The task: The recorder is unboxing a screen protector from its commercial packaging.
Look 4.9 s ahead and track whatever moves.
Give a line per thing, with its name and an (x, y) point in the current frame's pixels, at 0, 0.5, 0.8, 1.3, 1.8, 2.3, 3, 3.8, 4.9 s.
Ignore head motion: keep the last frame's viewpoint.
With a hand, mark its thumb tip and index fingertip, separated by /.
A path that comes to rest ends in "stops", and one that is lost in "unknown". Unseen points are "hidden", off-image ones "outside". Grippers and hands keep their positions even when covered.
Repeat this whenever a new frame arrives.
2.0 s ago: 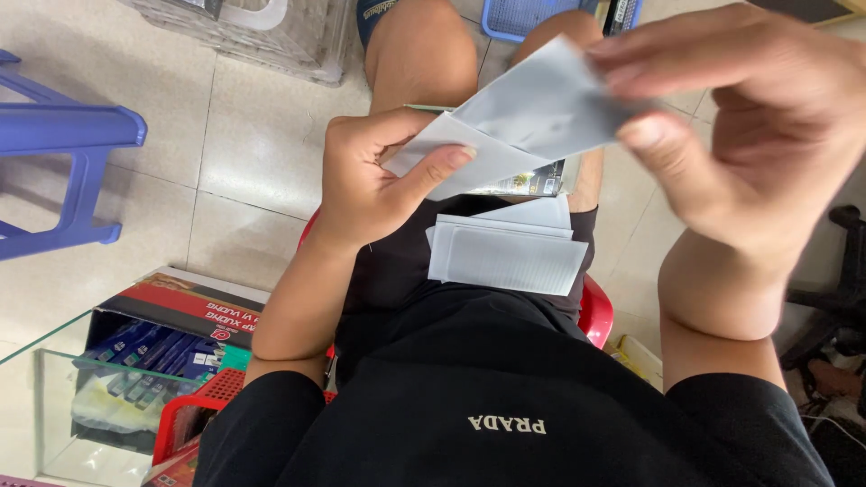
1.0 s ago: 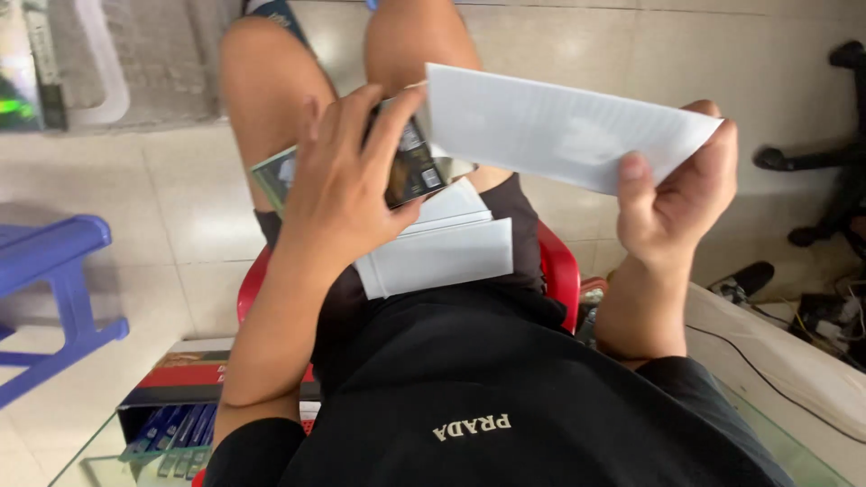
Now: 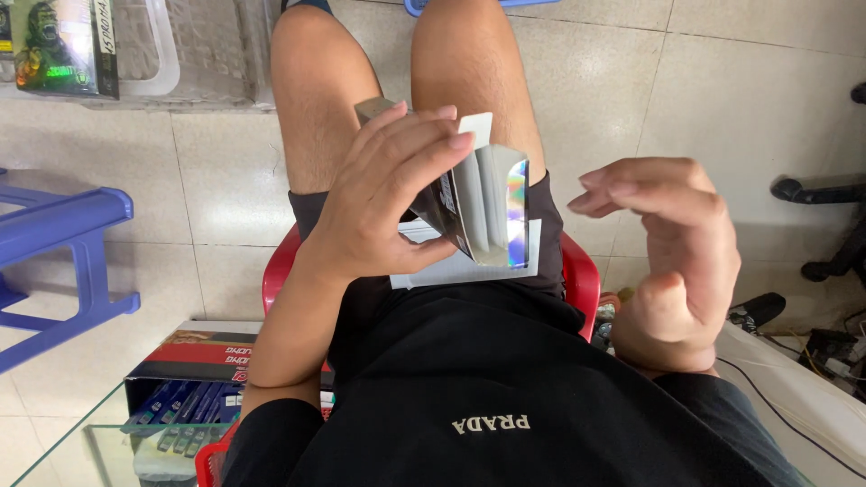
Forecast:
holographic screen protector box: (449, 189) (407, 139) (403, 147) (395, 161) stops
white protective sleeve: (467, 268) (472, 248) (475, 245) (488, 229) (490, 253) (505, 229) (487, 230) (378, 116) (383, 127)
plain black screen protector: hidden hidden hidden hidden hidden (544, 202) (620, 168) (434, 159) (439, 170)
left hand: (473, 230)/(464, 144) (468, 196)/(460, 72) (481, 176)/(468, 80) (485, 304)/(511, 226) (473, 297)/(523, 223) (471, 281)/(515, 207) (468, 275)/(520, 231) (364, 169)/(460, 158) (384, 175)/(478, 191)
right hand: (636, 297)/(607, 202) (512, 237)/(531, 193) (527, 235)/(542, 185) (550, 221)/(557, 210) (559, 312)/(545, 220) (522, 257)/(546, 235) (708, 117)/(675, 119) (448, 298)/(413, 228) (479, 159)/(429, 64)

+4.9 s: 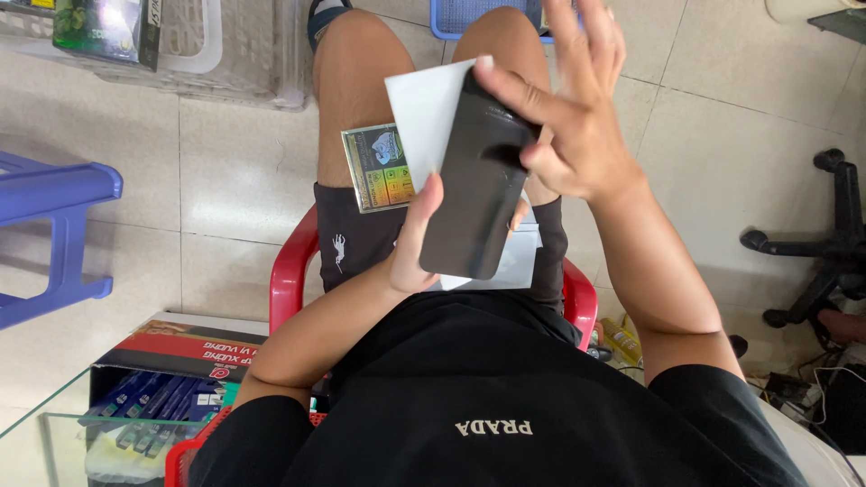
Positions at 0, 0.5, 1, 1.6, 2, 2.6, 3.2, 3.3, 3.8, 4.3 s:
holographic screen protector box: (379, 166) (379, 166) (379, 166) (379, 166) (379, 166) (435, 161) (465, 157) (471, 158) (464, 155) (444, 155)
white protective sleeve: (428, 129) (439, 209) (459, 214) (448, 211) (465, 209) (606, 167) (644, 214) (657, 214) hidden hidden
plain black screen protector: (480, 173) (465, 228) (660, 216) (553, 156) hidden hidden hidden hidden hidden hidden
white protective sleeve: (507, 264) (507, 264) (507, 264) (507, 264) (507, 264) (507, 264) (507, 264) (507, 264) (507, 264) (472, 258)
left hand: (426, 173)/(509, 197) (428, 215)/(439, 185) (412, 199)/(436, 194) (452, 199)/(451, 181) (459, 215)/(458, 188) (496, 201)/(509, 101) (502, 207)/(512, 122) (505, 208)/(519, 130) (502, 207)/(517, 95) (513, 199)/(530, 105)
right hand: (525, 164)/(483, 76) (487, 222)/(495, 204) (815, 215)/(795, 173) (599, 161)/(652, 119) (479, 238)/(500, 200) (666, 201)/(688, 194) (709, 250)/(741, 252) (713, 239)/(742, 240) (577, 215)/(586, 190) (521, 236)/(538, 195)

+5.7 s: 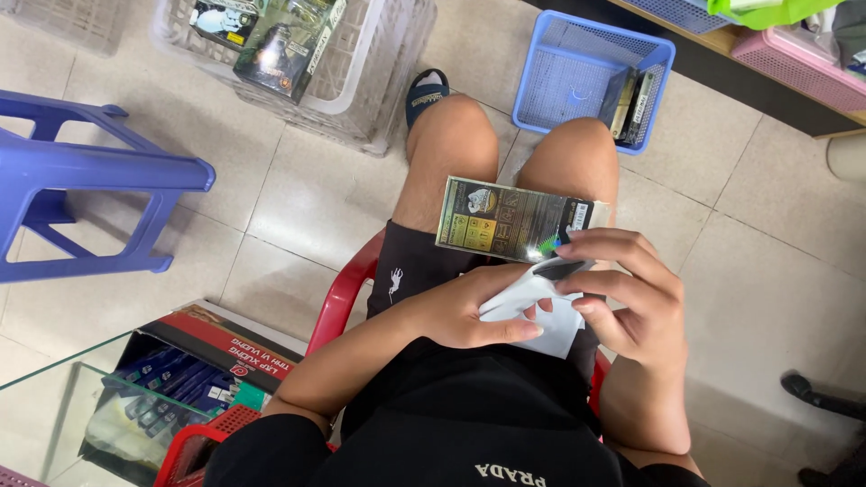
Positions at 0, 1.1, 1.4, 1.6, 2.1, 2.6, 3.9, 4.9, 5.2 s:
white protective sleeve: (530, 287) (528, 287) (497, 286) (464, 250) (421, 217) (424, 224) (542, 286) (557, 298) (552, 282)
black screen protector with gorilla print: (558, 269) (560, 309) (531, 309) (504, 285) (470, 262) (477, 274) (710, 315) hidden hidden
left hand: (532, 336)/(554, 300) (507, 320)/(560, 259) (494, 326)/(551, 274) (456, 291)/(535, 282) (416, 240)/(509, 240) (427, 246)/(504, 229) (527, 284)/(523, 283) (530, 289)/(534, 277) (531, 287)/(533, 268)
right hand: (565, 295)/(574, 278) (630, 257)/(622, 265) (560, 253)/(562, 249) (540, 271)/(542, 231) (485, 397)/(448, 344) (507, 384)/(452, 296) (851, 345)/(861, 333) (579, 311)/(585, 295) (574, 290)/(583, 283)

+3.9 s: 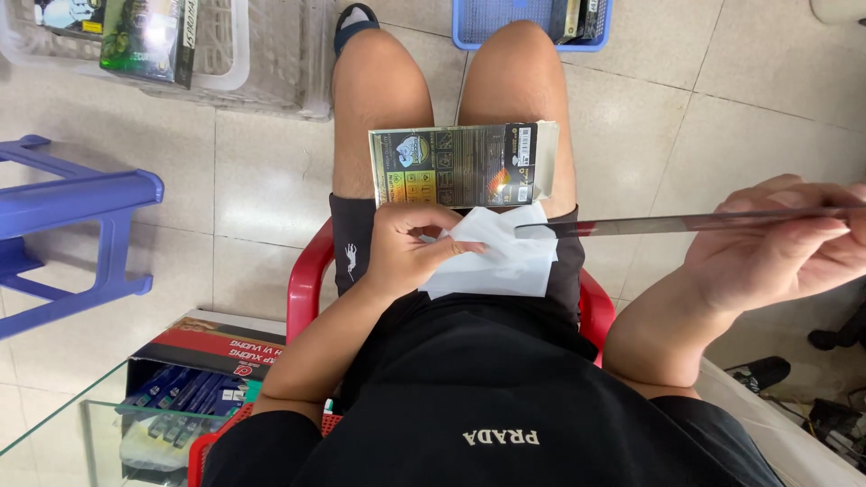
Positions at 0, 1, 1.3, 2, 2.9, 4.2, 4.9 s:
white protective sleeve: (490, 241) (498, 257) (490, 239) (480, 179) (448, 197) (434, 217) (441, 223)
black screen protector with gorilla print: (683, 223) hidden hidden (556, 206) (556, 134) (629, 109) (595, 91)
left hand: (476, 240)/(473, 239) (477, 247)/(477, 234) (478, 245)/(474, 224) (473, 183)/(485, 177) (440, 153)/(453, 143) (440, 160)/(438, 131) (466, 159)/(462, 147)
right hand: (834, 226)/(846, 209) (527, 263)/(530, 245) (518, 240)/(527, 231) (509, 134)/(512, 92) (632, 82)/(612, 69) (848, 62)/(830, 73) outside

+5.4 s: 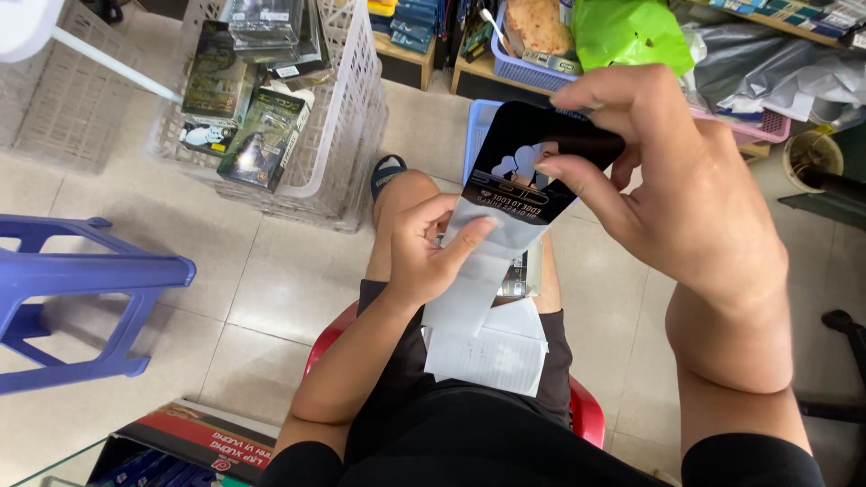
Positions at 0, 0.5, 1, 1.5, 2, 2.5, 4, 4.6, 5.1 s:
holographic screen protector box: (517, 277) (517, 277) (517, 277) (517, 277) (517, 277) (517, 277) (513, 249) (532, 241) (482, 245)
white protective sleeve: (476, 268) (513, 288) (517, 251) (522, 245) (503, 235) (632, 142) (629, 305) hidden hidden
black screen protector with gorilla print: (525, 183) (515, 251) (524, 240) (534, 226) hidden hidden hidden hidden hidden
white protective sleeve: (487, 360) (487, 360) (487, 360) (487, 360) (487, 360) (487, 360) (487, 360) (493, 356) (528, 341)
left hand: (489, 225)/(487, 209) (504, 245)/(505, 228) (500, 242)/(497, 229) (483, 258)/(481, 252) (506, 201)/(505, 189) (567, 173)/(562, 120) (535, 287)/(542, 218) (534, 298)/(553, 200) (533, 291)/(539, 217)
right hand: (542, 166)/(563, 94) (521, 286)/(529, 234) (556, 246)/(568, 210) (563, 211)/(578, 179) (536, 250)/(531, 219) (623, 160)/(626, 153) (602, 312)/(607, 294) (541, 320)/(567, 281) (577, 314)/(586, 291)

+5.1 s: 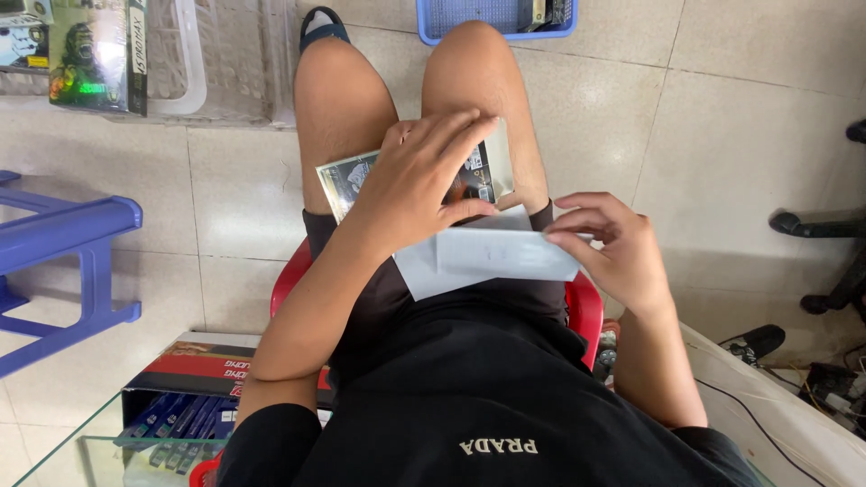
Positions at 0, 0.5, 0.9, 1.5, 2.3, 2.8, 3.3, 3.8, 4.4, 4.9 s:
white protective sleeve: (506, 254) (493, 251) (468, 236) (457, 244) (431, 248) (436, 322) (394, 205) (457, 252) (456, 219) (470, 226)
black screen protector with gorilla print: hidden hidden hidden (479, 223) (477, 244) (424, 225) (435, 231) (503, 220) (509, 244) (510, 249)
left hand: (497, 217)/(491, 119) (494, 316)/(524, 242) (462, 300)/(491, 202) (452, 295)/(481, 217) (422, 271)/(489, 207) (371, 231)/(461, 194) (383, 225)/(458, 191) (471, 268)/(498, 227) (436, 220)/(436, 207) (460, 248)/(457, 212)
right hand: (554, 230)/(565, 200) (574, 313)/(562, 210) (512, 256)/(522, 206) (492, 216)/(491, 206) (512, 148)/(510, 151) (466, 353)/(428, 314) (470, 325)/(415, 261) (514, 207)/(514, 161) (527, 244)/(523, 238) (518, 254)/(504, 240)

